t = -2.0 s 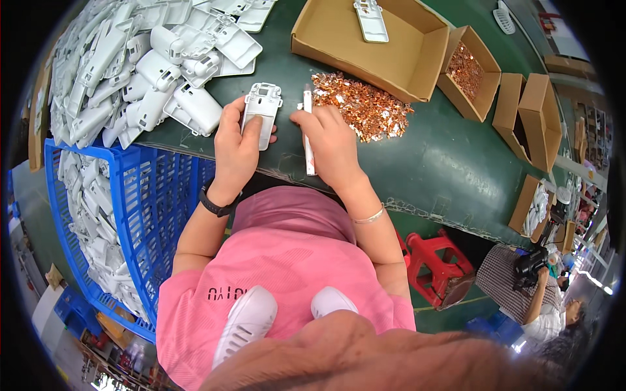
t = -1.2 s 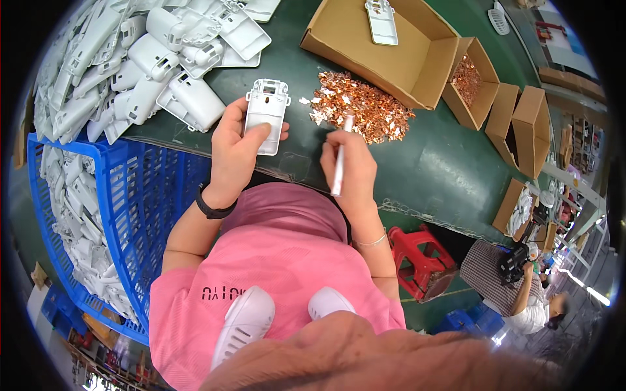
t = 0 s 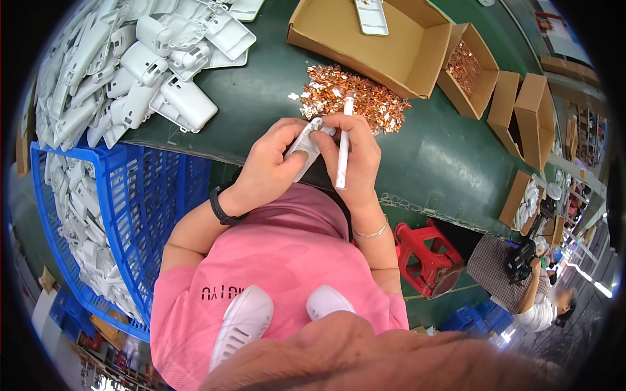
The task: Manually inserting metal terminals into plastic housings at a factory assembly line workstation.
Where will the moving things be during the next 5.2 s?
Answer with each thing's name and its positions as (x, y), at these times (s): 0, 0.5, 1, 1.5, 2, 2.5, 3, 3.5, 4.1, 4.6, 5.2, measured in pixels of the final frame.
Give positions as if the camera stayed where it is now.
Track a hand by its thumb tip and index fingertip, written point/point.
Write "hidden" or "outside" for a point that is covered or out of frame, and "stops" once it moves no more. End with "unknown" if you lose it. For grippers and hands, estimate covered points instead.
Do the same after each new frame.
white pen-shaped tool: (344, 143) (359, 164) (333, 179) (331, 180) (379, 177) (337, 141) (339, 140) (344, 138) (362, 150) (344, 133) (353, 169)
white plastic housing: (305, 148) (306, 135) (307, 138) (302, 135) (360, 14) (339, 14) stops
white plastic housing: (230, 34) (230, 34) (230, 34) (230, 34) (243, 69) (257, 105) (253, 106) (254, 124) (284, 135) (301, 138) (297, 129)
left hand: (299, 150)/(310, 132) (296, 134)/(292, 128) (298, 138)/(295, 131) (296, 135)/(291, 130) (288, 21)/outside (275, 123)/(254, 110) (272, 123)/(262, 85) (273, 126)/(249, 83) (283, 136)/(289, 114) (291, 144)/(302, 123) (291, 129)/(286, 121)
right hand: (317, 132)/(331, 120) (342, 146)/(340, 131) (308, 156)/(314, 149) (306, 154)/(313, 149) (368, 155)/(370, 143) (317, 127)/(324, 115) (324, 129)/(325, 118) (328, 123)/(334, 113) (331, 125)/(343, 127) (308, 130)/(326, 114) (327, 147)/(336, 131)

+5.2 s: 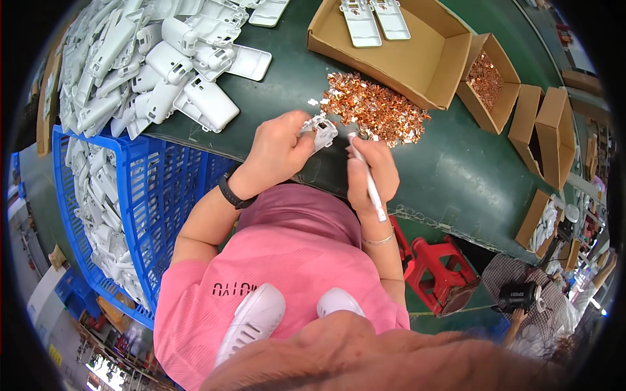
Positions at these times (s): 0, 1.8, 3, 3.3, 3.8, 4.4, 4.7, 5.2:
white pen-shaped tool: (368, 178) (397, 184) (371, 142) (414, 165) (379, 180) (369, 164) (359, 168) (370, 156)
white plastic housing: (317, 135) (386, 7) stops
white plastic housing: hidden hidden (310, 94) (323, 93) (300, 120) (314, 131) (336, 156) (336, 157)
left hand: (309, 134)/(306, 127) (283, 8)/outside (309, 114)/(294, 78) (330, 110)/(314, 68) (306, 127)/(309, 109) (315, 134)/(323, 117) (333, 152)/(345, 136) (333, 161)/(343, 143)
right hand: (344, 154)/(353, 139) (386, 160)/(387, 149) (363, 137)/(367, 123) (410, 151)/(416, 143) (367, 167)/(374, 157) (365, 156)/(365, 149) (350, 151)/(355, 147) (349, 145)/(365, 133)

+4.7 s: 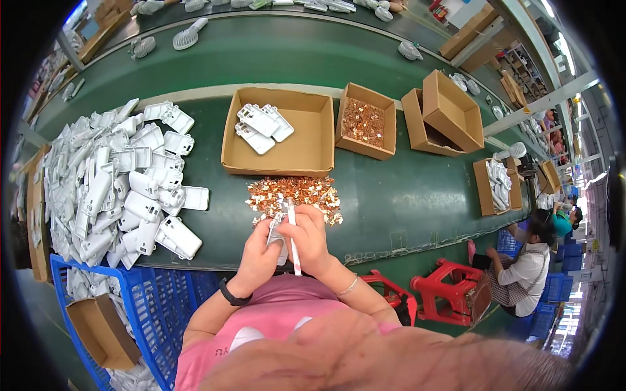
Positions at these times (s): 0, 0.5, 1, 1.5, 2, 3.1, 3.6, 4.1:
white pen-shaped tool: (294, 239) (299, 228) (313, 233) (292, 251) (291, 253) (328, 239) (314, 237) (311, 234)
white plastic housing: (278, 239) (279, 241) (262, 224) (269, 228) (266, 229) (272, 156) stops
white plastic housing: (193, 197) (193, 197) (193, 197) (193, 197) (193, 197) (192, 192) (214, 210) (239, 216)
left hand: (275, 238)/(279, 222) (278, 244)/(279, 229) (257, 228)/(252, 227) (260, 233)/(258, 226) (258, 235)/(256, 227) (218, 201)/(206, 188) (227, 217)/(213, 211) (237, 222)/(236, 204)
right hand: (284, 231)/(283, 226) (283, 228)/(287, 214) (294, 226)/(291, 212) (271, 241)/(273, 235) (270, 241)/(274, 236) (314, 226)/(313, 217) (298, 227)/(299, 221) (294, 226)/(292, 222)

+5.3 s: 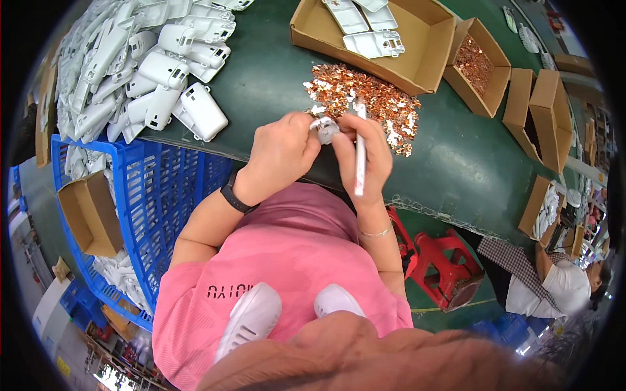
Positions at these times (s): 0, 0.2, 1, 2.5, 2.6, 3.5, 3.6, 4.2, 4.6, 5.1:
white pen-shaped tool: (360, 150) (353, 175) (334, 175) (363, 158) (361, 154) (363, 155) (352, 151) (362, 147) (356, 146) (339, 175)
white plastic housing: (323, 132) (319, 131) (312, 125) (379, 29) stops
white plastic housing: (204, 109) (204, 109) (204, 109) (244, 81) (239, 91) (282, 117) (286, 120) (322, 144) (318, 133) (317, 132)
white plastic housing: (186, 118) (186, 118) (186, 118) hidden (251, 82) (241, 84) stops
left hand: (311, 133)/(308, 127) (309, 132)/(304, 126) (302, 128)/(303, 117) (247, 96)/(228, 59) (234, 98)/(225, 62) (282, 128)/(289, 103) (286, 131)/(294, 106) (318, 159)/(331, 125) (309, 135)/(304, 132) (305, 134)/(300, 130)
right hand: (336, 136)/(348, 118) (331, 157)/(336, 138) (313, 149)/(319, 145) (348, 146)/(354, 135) (349, 141)/(354, 131) (348, 141)/(353, 133) (346, 141)/(347, 132) (336, 128)/(352, 121) (329, 134)/(340, 121) (317, 152)/(325, 148)

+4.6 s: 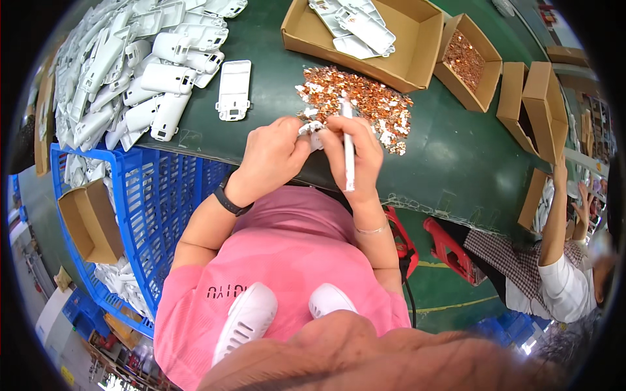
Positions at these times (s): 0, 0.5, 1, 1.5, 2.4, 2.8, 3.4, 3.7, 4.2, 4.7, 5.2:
white pen-shaped tool: (348, 147) (333, 175) (334, 178) (331, 179) (350, 151) (372, 155) (370, 159) (353, 153) (351, 146) (359, 156) (336, 172)
white plastic housing: (311, 135) (310, 135) (305, 137) (302, 134) (368, 39) stops
white plastic housing: (234, 90) (234, 90) (234, 90) (234, 90) (238, 89) (254, 114) (245, 112) (307, 142) (320, 140) (315, 130) (312, 133)
left hand: (303, 137)/(297, 135) (299, 137)/(293, 133) (296, 139)/(293, 133) (292, 139)/(299, 120) (243, 98)/(237, 82) (228, 113)/(246, 101) (250, 110)/(252, 86) (310, 139)/(317, 120) (310, 147)/(323, 131) (308, 133)/(307, 125) (304, 134)/(304, 122)
right hand: (322, 135)/(331, 122) (311, 154)/(318, 149) (316, 153)/(321, 152) (313, 151)/(319, 149) (338, 136)/(342, 130) (357, 134)/(362, 132) (351, 136)/(359, 137) (330, 134)/(336, 131) (323, 134)/(336, 124) (341, 141)/(344, 125) (318, 149)/(324, 145)

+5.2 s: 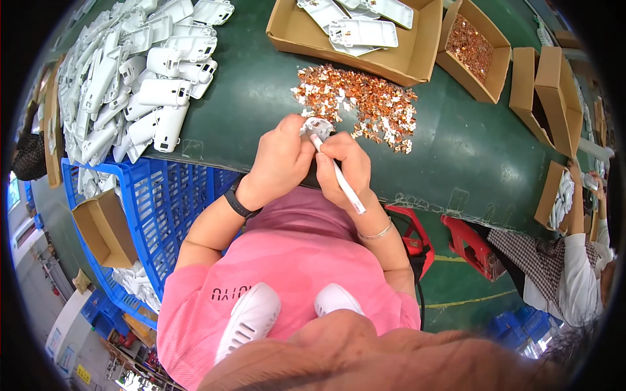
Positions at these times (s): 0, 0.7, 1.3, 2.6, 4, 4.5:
white pen-shaped tool: (338, 175) (336, 176) (331, 176) (358, 146) (363, 137) (368, 151)
white plastic housing: (315, 134) (304, 135) (303, 128) (344, 14) stops
white plastic housing: (163, 92) (163, 92) (163, 92) (211, 76) (321, 146) (322, 137)
left hand: (306, 136)/(304, 124) (293, 141)/(302, 121) (295, 134)/(301, 120) (223, 89)/(211, 64) (320, 151)/(326, 130) (313, 139)/(307, 134)
right hand: (318, 152)/(325, 148) (314, 156)/(319, 152) (311, 151)/(316, 149) (340, 137)/(345, 122) (331, 131)/(348, 114) (346, 137)/(350, 122)

